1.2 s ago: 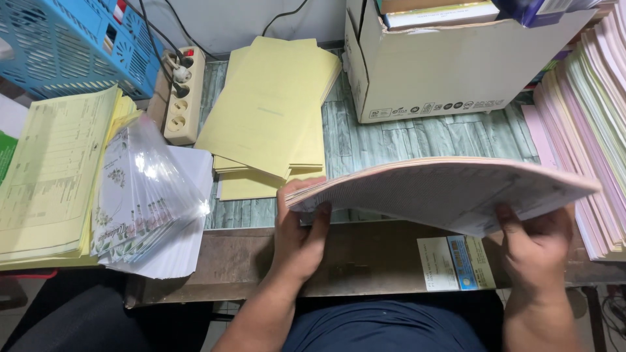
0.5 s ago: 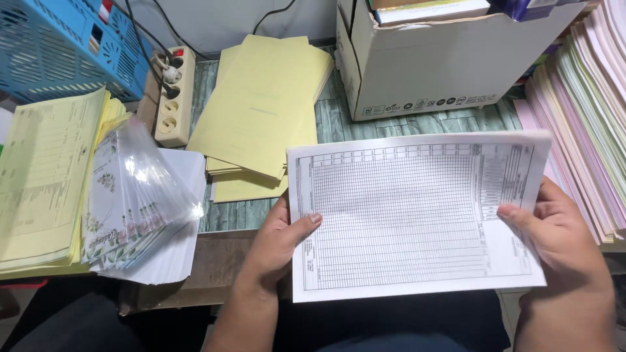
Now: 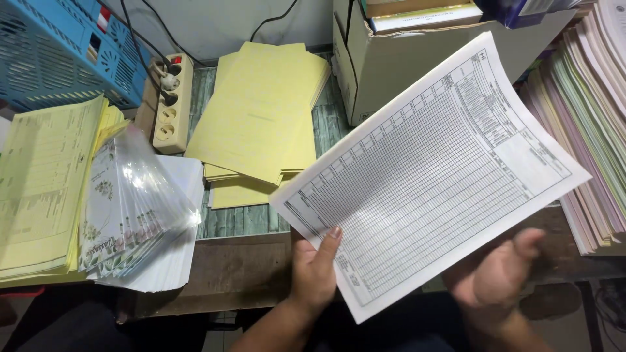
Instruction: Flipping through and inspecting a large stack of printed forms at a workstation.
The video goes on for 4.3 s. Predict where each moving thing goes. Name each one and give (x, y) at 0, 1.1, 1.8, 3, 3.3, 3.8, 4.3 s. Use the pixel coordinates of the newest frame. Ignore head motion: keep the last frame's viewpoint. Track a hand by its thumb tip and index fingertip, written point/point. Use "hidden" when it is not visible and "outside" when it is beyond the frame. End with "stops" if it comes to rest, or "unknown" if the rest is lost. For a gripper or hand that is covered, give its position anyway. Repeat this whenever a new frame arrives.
stack of printed grid forms: (430, 176) (418, 154) (420, 142) (398, 171) (394, 188) (391, 185) (431, 208)
left hand: (336, 231)/(340, 227) (338, 196)/(336, 180) (347, 202)/(337, 181) (363, 223)/(367, 226) (354, 219)/(361, 214) (373, 234)/(367, 234) (318, 223)/(321, 193)
right hand: (519, 225)/(486, 189) (440, 180)/(447, 169) (444, 197)/(458, 163) (456, 215)/(444, 190) (502, 236)/(473, 189) (454, 240)/(452, 214) (506, 223)/(503, 199)

